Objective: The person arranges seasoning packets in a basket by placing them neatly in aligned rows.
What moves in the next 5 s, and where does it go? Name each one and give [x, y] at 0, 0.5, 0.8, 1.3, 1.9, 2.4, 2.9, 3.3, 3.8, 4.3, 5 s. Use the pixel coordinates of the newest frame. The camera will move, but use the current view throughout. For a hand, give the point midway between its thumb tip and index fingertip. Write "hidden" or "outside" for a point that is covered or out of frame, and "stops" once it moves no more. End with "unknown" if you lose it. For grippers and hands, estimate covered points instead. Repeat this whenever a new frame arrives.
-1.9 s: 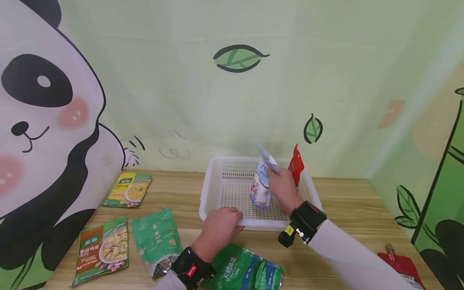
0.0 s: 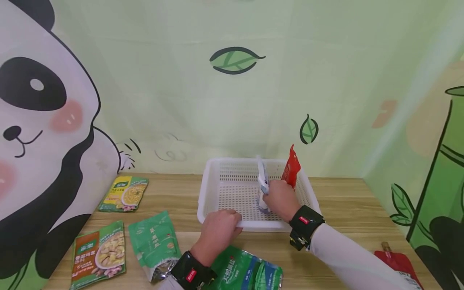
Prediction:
white and blue seasoning pouch: [262, 185] [267, 182] [269, 182] [271, 185] [272, 185] [274, 188] stops
left hand: [237, 218] [238, 218] [238, 218] [238, 218] [237, 218] [236, 219] [231, 218] [230, 217] [222, 223] [208, 237] [210, 242]
right hand: [260, 191] [265, 190] [266, 191] [269, 193] [268, 192] [274, 203] [272, 214] [272, 221] stops

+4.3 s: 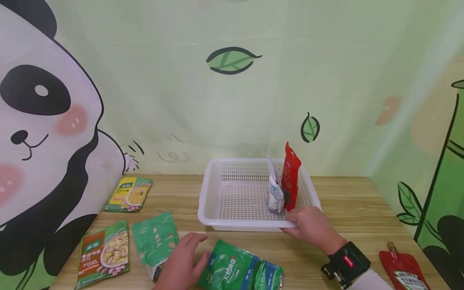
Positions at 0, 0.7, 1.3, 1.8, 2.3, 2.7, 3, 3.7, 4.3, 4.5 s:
dark green pouch with blue stripe: [243, 270] [243, 270] [243, 270] [243, 270] [247, 270] [251, 266] [251, 262] [255, 254] [254, 246] [255, 244]
left hand: [210, 236] [211, 241] [218, 249] [226, 252] [231, 249] [238, 241] [241, 235] [245, 229] [243, 221] [243, 219]
right hand: [276, 220] [275, 219] [275, 218] [275, 218] [275, 218] [275, 219] [275, 219] [273, 215] [252, 239] [248, 242]

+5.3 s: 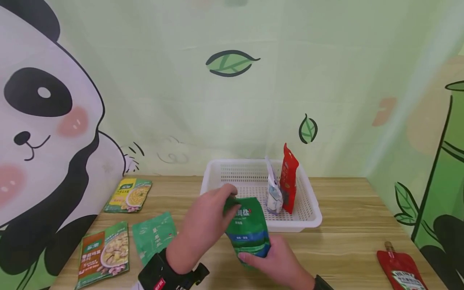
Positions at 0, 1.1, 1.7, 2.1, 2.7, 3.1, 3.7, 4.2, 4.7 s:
dark green pouch with blue stripe: [248, 230] [245, 200] [238, 191] [238, 193] [235, 199] [236, 196] [244, 180] [251, 171] [256, 181]
left hand: [234, 197] [257, 213] [246, 204] [242, 205] [236, 208] [238, 203] [242, 189] [246, 177] [249, 177]
right hand: [238, 234] [244, 213] [238, 220] [241, 218] [260, 222] [268, 221] [273, 220] stops

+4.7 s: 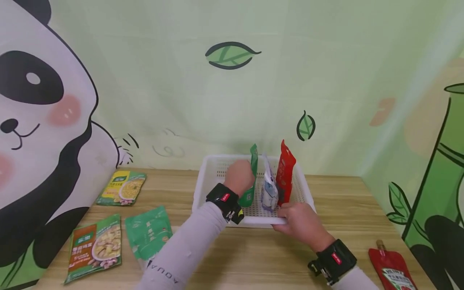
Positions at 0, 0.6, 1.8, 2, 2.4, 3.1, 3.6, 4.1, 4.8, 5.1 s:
left hand: [246, 173] [249, 171] [255, 183] [256, 185] [257, 187] [253, 195] [209, 209] [153, 245] [156, 244] [156, 243]

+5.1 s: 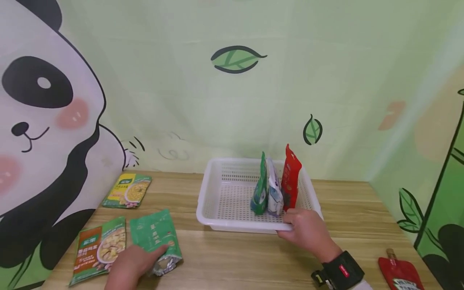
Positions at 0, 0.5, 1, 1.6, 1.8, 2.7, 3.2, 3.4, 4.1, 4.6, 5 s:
light green pouch with silver base: [156, 241] [157, 241] [162, 237] [165, 229] [166, 225] [189, 210] [223, 218] [233, 219] [258, 224] stops
left hand: [159, 247] [161, 245] [165, 241] [166, 233] [166, 230] [193, 219] [223, 225] [232, 226] [252, 228] [246, 228] [244, 222]
right hand: [274, 222] [275, 222] [275, 222] [275, 222] [275, 222] [274, 221] [268, 224] [267, 217] [247, 217] stops

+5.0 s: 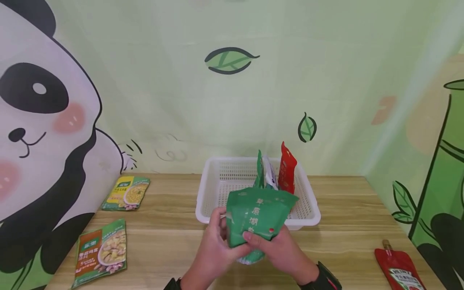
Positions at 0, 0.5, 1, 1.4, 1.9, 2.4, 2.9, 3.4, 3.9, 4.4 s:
light green pouch with silver base: [257, 221] [266, 208] [266, 210] [256, 208] [235, 195] [231, 197] [227, 188] [222, 173] [231, 164] [235, 160]
left hand: [242, 219] [245, 211] [259, 211] [263, 212] [244, 209] [237, 206] [234, 195] [228, 182] [230, 175] [233, 169]
right hand: [242, 214] [248, 202] [250, 203] [246, 212] [236, 225] [242, 221] [261, 217] [266, 219] [269, 219] [271, 217]

